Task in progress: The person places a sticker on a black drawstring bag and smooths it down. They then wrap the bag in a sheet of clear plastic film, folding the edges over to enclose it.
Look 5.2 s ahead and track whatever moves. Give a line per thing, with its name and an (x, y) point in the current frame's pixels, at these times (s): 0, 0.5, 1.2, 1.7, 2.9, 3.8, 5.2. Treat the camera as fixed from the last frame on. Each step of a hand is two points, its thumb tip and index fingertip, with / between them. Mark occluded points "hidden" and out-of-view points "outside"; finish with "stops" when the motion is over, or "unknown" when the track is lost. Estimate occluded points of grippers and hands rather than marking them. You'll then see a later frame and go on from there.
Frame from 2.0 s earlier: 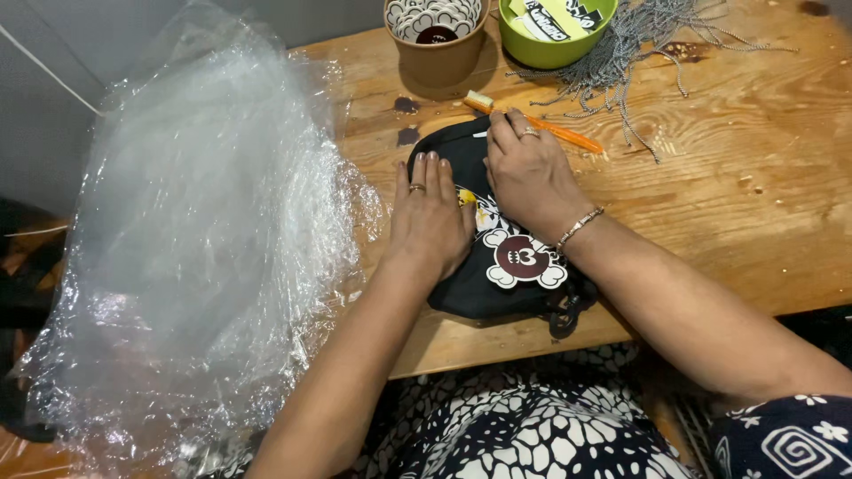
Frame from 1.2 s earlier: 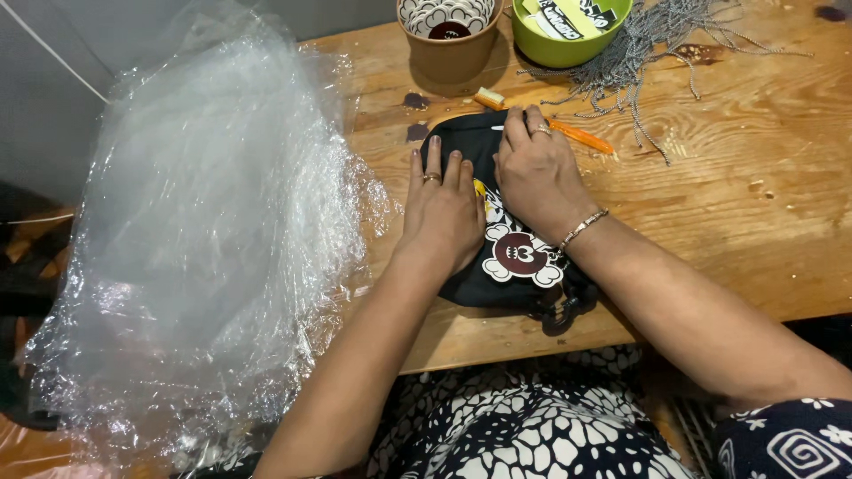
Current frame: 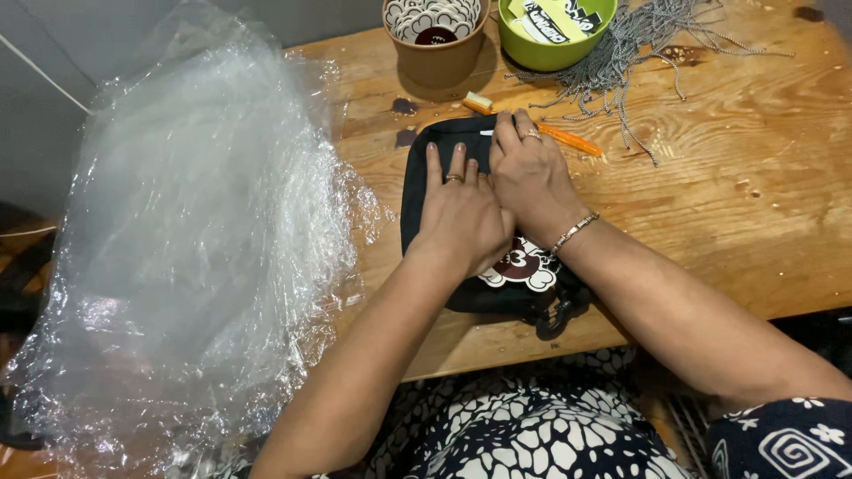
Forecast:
left hand: (501, 208)/(483, 173) (489, 221)/(456, 179) (502, 212)/(451, 181) (500, 225)/(450, 195) (493, 198)/(465, 165) (481, 234)/(447, 189) (486, 231)/(448, 176)

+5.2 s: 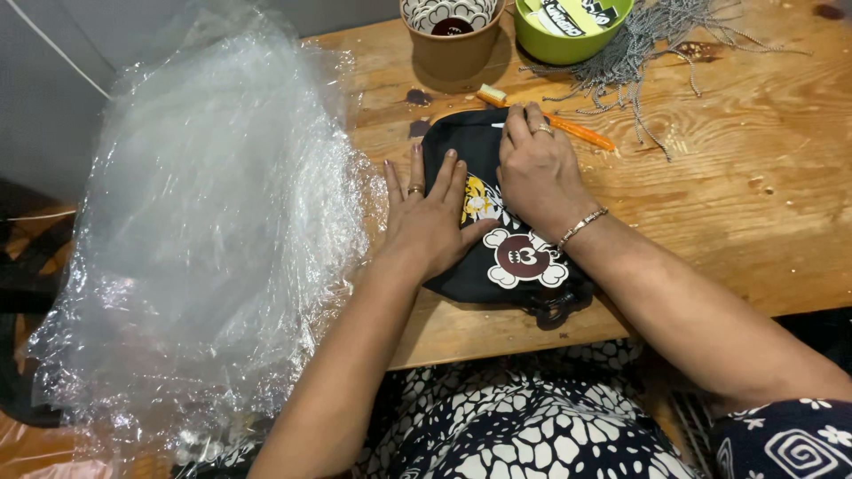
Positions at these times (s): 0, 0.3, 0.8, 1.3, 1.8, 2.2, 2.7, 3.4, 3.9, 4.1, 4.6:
black printed fabric bag: (499, 210) (499, 210) (499, 210) (499, 210) (499, 210) (499, 210) (507, 213) (508, 220) (505, 207) (500, 188) (511, 119)
skull and crossbones tag: (524, 257) (524, 257) (524, 257) (524, 257) (524, 257) (524, 257) (533, 253) (549, 269) (570, 242) (571, 231) hidden
left hand: (497, 221)/(460, 167) (489, 241)/(459, 172) (490, 287)/(459, 177) (511, 277)/(463, 175) (477, 221)/(470, 188) (516, 188)/(456, 141) (501, 135)/(464, 136) (497, 137)/(496, 120) (470, 116)/(471, 112) (469, 120)/(473, 83) (491, 107)/(476, 121)
right hand: (506, 162)/(507, 124) (505, 161)/(506, 126) (505, 160)/(504, 122) (502, 162)/(504, 125) (504, 163)/(505, 127) (505, 165)/(505, 125) (510, 158)/(506, 131) (506, 149)/(511, 125) (516, 171)/(510, 148) (538, 150)/(529, 131) (488, 142)/(494, 162)

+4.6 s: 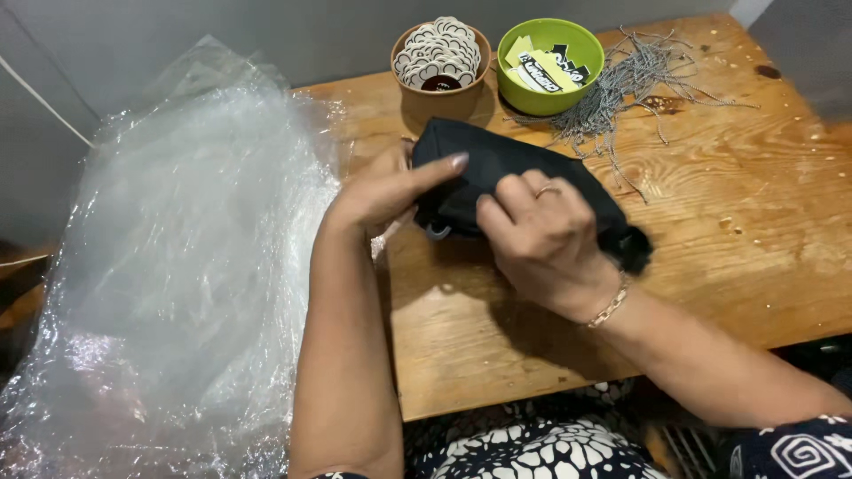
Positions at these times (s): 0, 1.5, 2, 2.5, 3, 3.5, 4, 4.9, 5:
black printed fabric bag: (516, 186) (505, 232) stops
orange toothbrush: (541, 174) (541, 174) (541, 174) (532, 152) (561, 124) (540, 205) (525, 203) (556, 173) (547, 179)
left hand: (485, 163)/(469, 173) (502, 196)/(487, 189) (509, 214)/(486, 200) (498, 204)/(476, 198) (556, 239)/(501, 200) (536, 221)/(476, 182) (515, 189)/(467, 157) (546, 227)/(474, 173) (546, 229)/(472, 173)
right hand: (486, 197)/(491, 215) (485, 262)/(491, 206) (509, 191)/(512, 178) (542, 165)/(543, 145) (574, 137)/(572, 138) (551, 214)/(540, 201) (542, 208)/(535, 208) (560, 185)/(560, 170) (554, 192)/(556, 178)

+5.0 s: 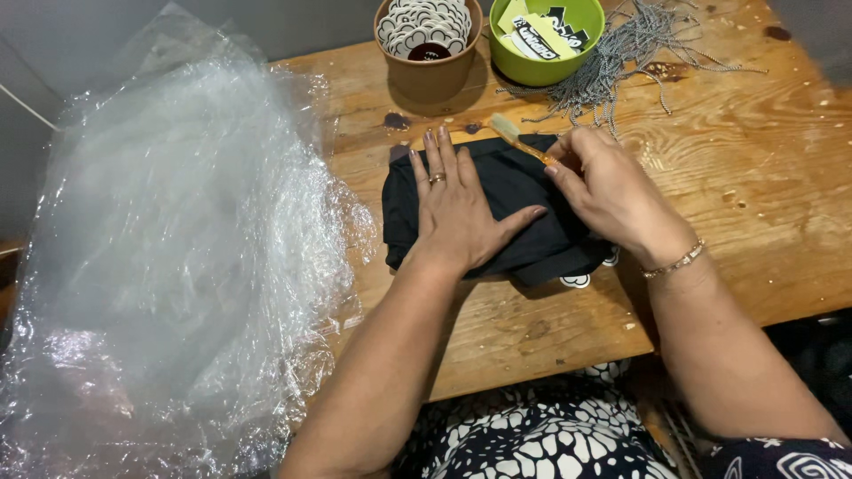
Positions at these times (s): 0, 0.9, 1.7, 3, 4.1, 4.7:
orange toothbrush: (543, 157) (596, 125) (578, 139) (510, 155) (555, 128) (573, 147)
left hand: (542, 209)/(463, 151) (547, 194)/(474, 118) (528, 199)/(435, 134) (524, 202)/(430, 131) (511, 162)/(431, 113) (439, 132)/(423, 116)
right hand: (551, 169)/(552, 154) (610, 139)/(639, 152) (589, 146)/(606, 155) (524, 164)/(531, 164) (569, 133)/(586, 145) (583, 152)/(599, 161)

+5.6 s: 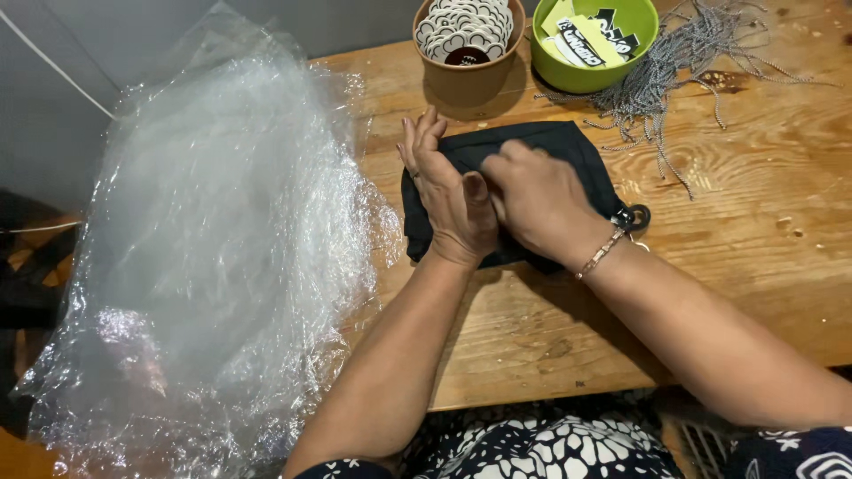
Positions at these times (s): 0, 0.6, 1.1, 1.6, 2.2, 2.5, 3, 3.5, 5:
black printed fabric bag: (511, 194) (511, 194) (511, 194) (511, 194) (511, 194) (511, 194) (521, 214) (517, 210) (551, 217)
orange toothbrush: (582, 198) (564, 219) (616, 161) (593, 120) (531, 130) (547, 128) stops
skull and crossbones tag: (606, 278) (606, 278) (606, 278) (606, 278) (606, 278) hidden hidden hidden (647, 191)
left hand: (475, 180)/(444, 121) (479, 146)/(467, 133) (506, 153)/(496, 146) (519, 183)/(479, 152) (479, 136)/(463, 147) (421, 156)/(387, 181) (443, 263)/(434, 198) (441, 174)/(424, 197) (440, 176)/(441, 193)
right hand: (492, 188)/(494, 184) (569, 217)/(572, 210) (631, 162)/(643, 158) (602, 126)/(612, 122) (545, 132)/(540, 110) (581, 294)/(576, 199) (588, 302)/(568, 214) (594, 257)/(575, 210) (696, 88)/(718, 62)

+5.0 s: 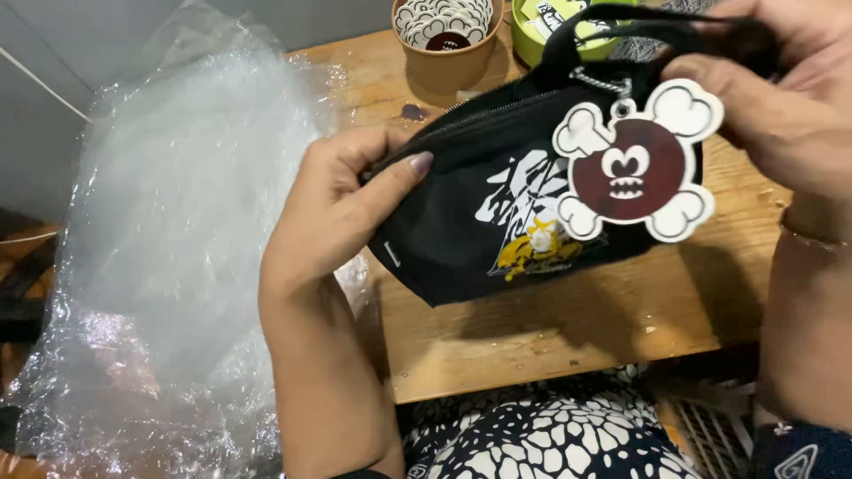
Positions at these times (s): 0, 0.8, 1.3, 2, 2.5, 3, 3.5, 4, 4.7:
black printed fabric bag: (532, 186) (507, 210) (512, 186) stops
skull and crossbones tag: (630, 166) (504, 145) (505, 147) (522, 144) (514, 150) (537, 145) (537, 149) (548, 150) (538, 141)
left hand: (425, 161)/(426, 178) (436, 169)/(431, 156) (509, 179)/(473, 130) (517, 168)/(509, 171) (517, 167)/(503, 188) (526, 215)/(474, 162) (534, 238)/(489, 155) (571, 268)/(490, 159) (550, 258)/(492, 151)
right hand: (674, 62)/(695, 35) (556, 183)/(533, 138) (510, 196)/(497, 161) (524, 169)/(539, 121) (519, 185)/(513, 147) (557, 197)/(559, 177) (556, 194)/(564, 167) (559, 178)/(574, 139) (507, 212)/(512, 153)

